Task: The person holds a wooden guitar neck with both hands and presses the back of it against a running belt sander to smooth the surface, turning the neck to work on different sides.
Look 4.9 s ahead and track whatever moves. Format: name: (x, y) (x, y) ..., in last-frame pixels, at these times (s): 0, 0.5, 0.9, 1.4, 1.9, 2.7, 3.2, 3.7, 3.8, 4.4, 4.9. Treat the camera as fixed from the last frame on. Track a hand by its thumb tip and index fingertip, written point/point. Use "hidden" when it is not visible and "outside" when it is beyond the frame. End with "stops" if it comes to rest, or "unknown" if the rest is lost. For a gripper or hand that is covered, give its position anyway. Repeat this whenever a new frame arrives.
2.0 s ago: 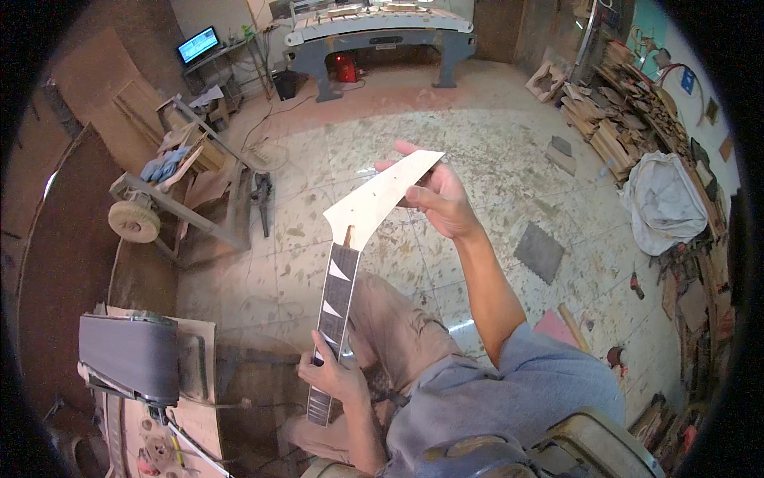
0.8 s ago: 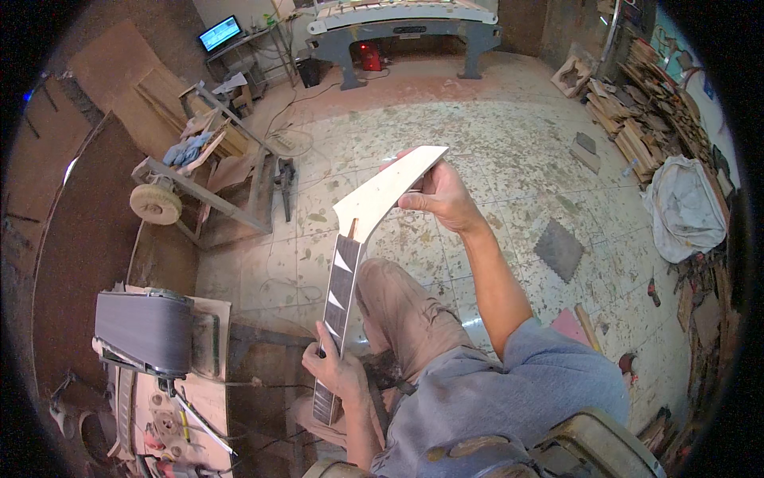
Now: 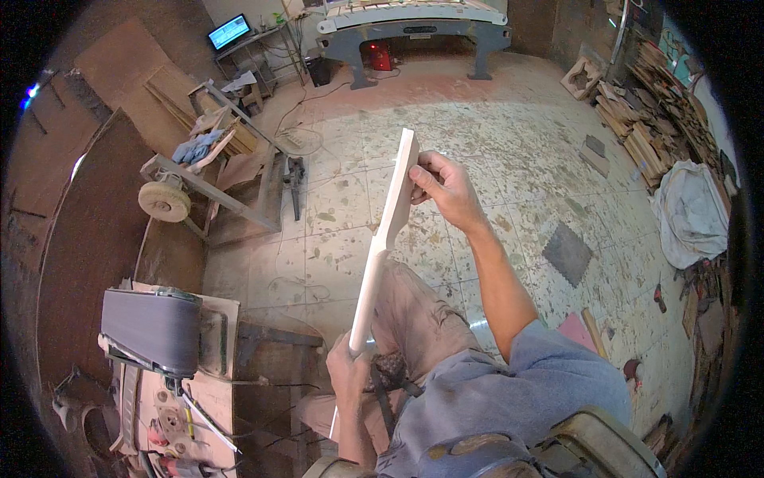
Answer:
wooden guitar neck: (375, 265) (390, 258) (397, 258) (299, 267) (249, 304) (258, 318) (277, 314) (324, 276) (328, 276) (340, 294) (340, 295)
left hand: (364, 350)/(357, 333) (376, 350)/(376, 337) (389, 355)/(391, 334) (343, 320)/(326, 306) (297, 321)/(287, 315) (304, 326)/(295, 322) (318, 323)/(308, 322) (350, 301)/(338, 305) (354, 289)/(341, 297) (347, 287)/(336, 297) (339, 300)/(325, 304)
right hand: (413, 169)/(406, 168) (408, 146)/(410, 147) (404, 131)/(395, 138) (225, 119)/(209, 135) (127, 222)/(137, 213) (140, 272)/(152, 244) (185, 291)/(189, 263) (293, 193)/(289, 180) (292, 206)/(289, 189) (356, 323)/(331, 300) (363, 314)/(343, 299)

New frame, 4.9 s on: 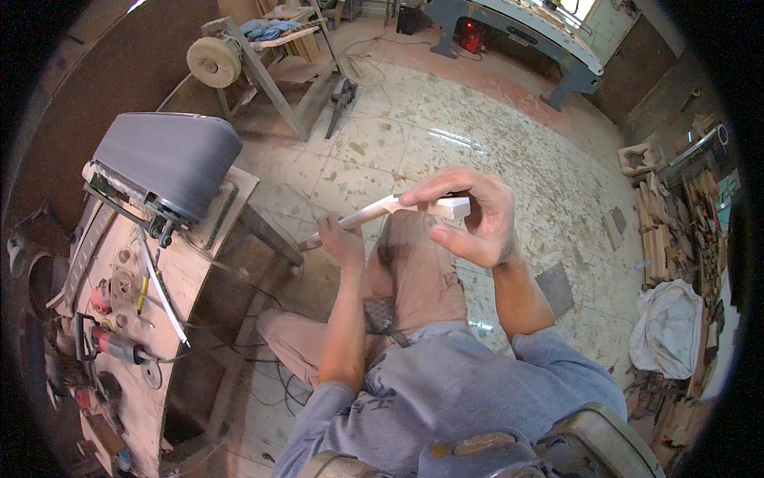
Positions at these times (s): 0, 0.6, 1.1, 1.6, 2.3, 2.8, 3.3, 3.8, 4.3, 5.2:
wooden guitar neck: (376, 209) (398, 195) (358, 167) (292, 171) (275, 179) (277, 175) (283, 177) (279, 169) (290, 152) (283, 173)
left hand: (353, 221)/(338, 218) (366, 228)/(357, 219) (354, 227)/(343, 204) (315, 227)/(308, 208) (306, 226)/(301, 208) (314, 224)/(310, 200) (322, 228)/(312, 205) (326, 223)/(321, 188) (336, 221)/(343, 190) (335, 220)/(313, 195)
right hand: (436, 224)/(424, 201) (499, 113)/(470, 96) (395, 20)/(353, 5) (233, 36)/(237, 17) (188, 48)/(210, 23) (180, 51)/(210, 15) (183, 54)/(219, 27) (165, 59)/(205, 16) (171, 56)/(230, 6) (168, 72)/(201, 52)

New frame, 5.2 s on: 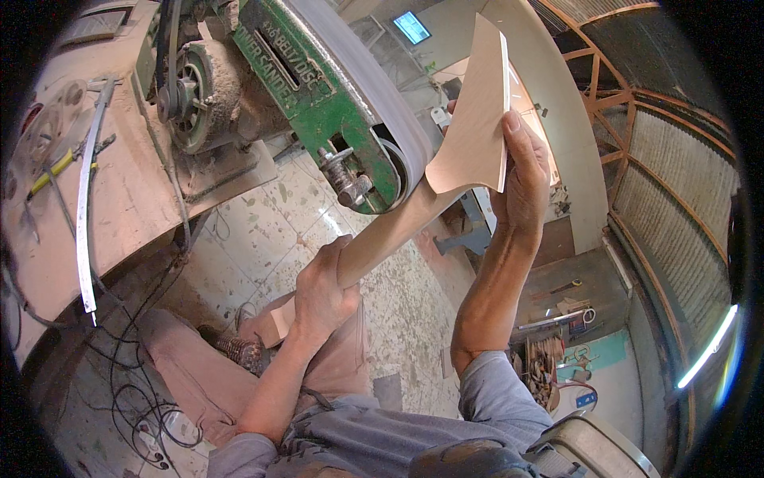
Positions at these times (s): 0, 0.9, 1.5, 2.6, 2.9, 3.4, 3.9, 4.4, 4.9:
wooden guitar neck: (400, 223) (403, 212) (410, 210) (405, 220) (405, 222) (407, 215) (402, 209) (408, 214) (486, 234)
left hand: (351, 275)/(348, 241) (359, 278)/(361, 240) (362, 286)/(398, 251) (363, 275)/(354, 233) (363, 276)/(355, 235) (364, 270)/(360, 235) (357, 274)/(365, 260) (370, 280)/(390, 255) (436, 278)/(450, 240)
right hand: (510, 114)/(475, 96) (502, 95)/(481, 99) (478, 97)/(518, 107) (506, 120)/(465, 115) (507, 124)/(465, 112) (505, 111)/(475, 88) (485, 93)/(470, 104) (469, 106)/(486, 129) (506, 213)/(490, 210)

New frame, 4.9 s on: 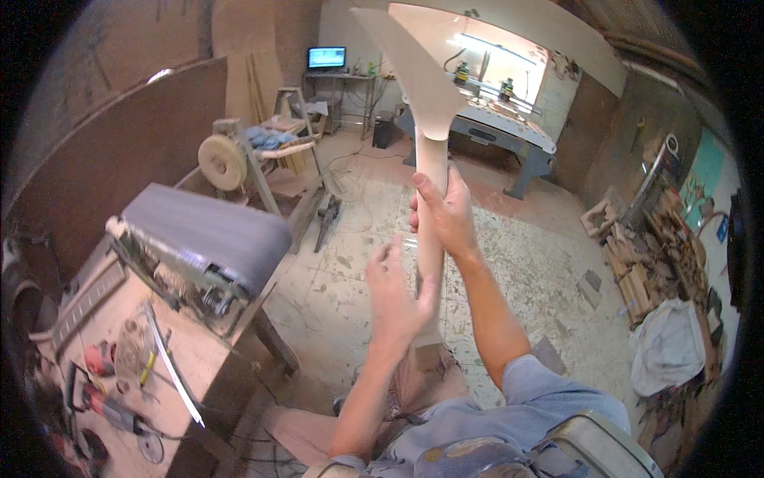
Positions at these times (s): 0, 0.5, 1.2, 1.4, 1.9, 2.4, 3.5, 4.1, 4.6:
wooden guitar neck: (431, 203) (499, 217) (379, 197) (342, 200) (304, 195) (288, 198) (279, 209) (280, 212) (283, 214)
left hand: (424, 272)/(401, 237) (442, 255)/(420, 212) (411, 301)/(384, 287) (398, 301)/(364, 286) (368, 293)/(349, 277) (357, 299)/(346, 282) (339, 301)/(354, 279) (342, 301)/(360, 278) (336, 299)/(365, 274)
right hand: (421, 173)/(425, 176) (499, 243)/(489, 222) (404, 96)/(350, 99) (334, 84)/(296, 95) (263, 73)/(253, 83) (237, 89)/(236, 102) (204, 111)/(222, 124) (198, 121)/(220, 140) (201, 130)/(225, 144)

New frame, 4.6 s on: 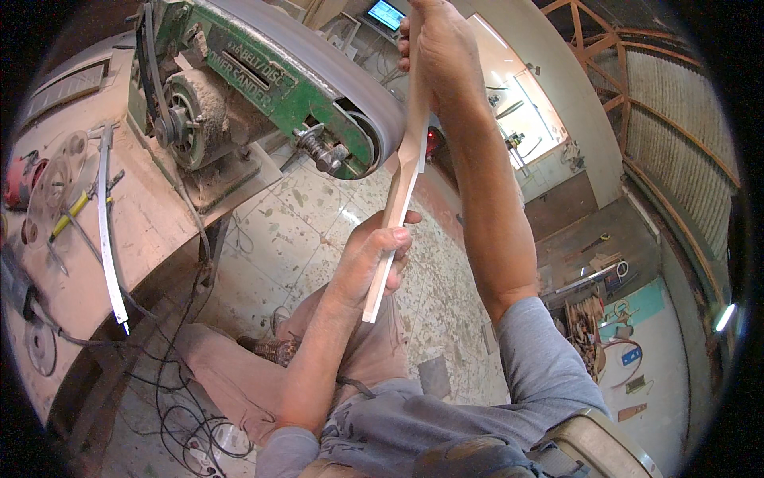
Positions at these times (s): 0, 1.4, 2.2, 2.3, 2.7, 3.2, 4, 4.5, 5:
wooden guitar neck: (417, 114) (438, 95) (443, 92) (442, 92) (442, 94) (497, 119) (485, 118) (480, 118) (470, 117)
left hand: (404, 228)/(413, 218) (395, 213)/(404, 210) (381, 223)/(396, 222) (380, 222)/(396, 221) (381, 225)/(397, 228) (376, 237)/(368, 223) (332, 195)/(321, 186) (325, 196)/(316, 188) (322, 199)/(313, 191)
right hand: outside/(407, 11) outside/(429, 6) outside/(461, 7) outside/(462, 6) (436, 2)/(467, 10) (531, 45)/(516, 43) (555, 48)/(548, 50) (543, 47)/(551, 52) (535, 47)/(544, 52)

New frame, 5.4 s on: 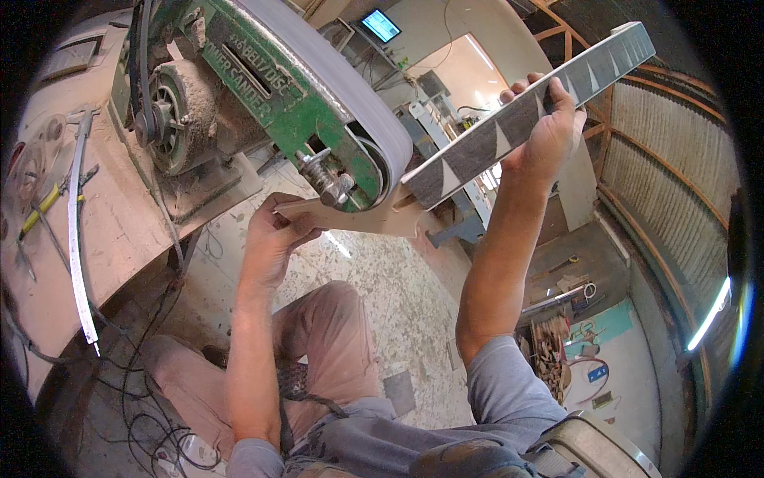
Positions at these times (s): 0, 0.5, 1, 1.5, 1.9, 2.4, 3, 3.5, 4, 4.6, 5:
wooden guitar neck: (480, 147) (473, 148) (450, 165) (495, 201) (508, 234) (442, 226) (494, 196) (409, 242) (373, 224) (379, 217) (373, 221)
left hand: (310, 214)/(300, 202) (306, 215)/(296, 205) (285, 229)/(271, 217) (316, 274)/(296, 277) (382, 338)/(378, 340) (475, 252)/(460, 244) (500, 196)/(484, 203) (382, 280)/(351, 259) (342, 269)/(321, 253) (350, 272)/(329, 251) (350, 276)/(328, 256)
right hand: (555, 83)/(558, 85) (546, 85)/(551, 90) (527, 120)/(523, 118) (589, 181)/(554, 134) (557, 205)/(541, 178) (488, 248)/(468, 231) (556, 248)/(530, 226) (536, 123)/(502, 97) (501, 78)/(456, 65) (494, 60)/(456, 55) (489, 66)/(445, 63)

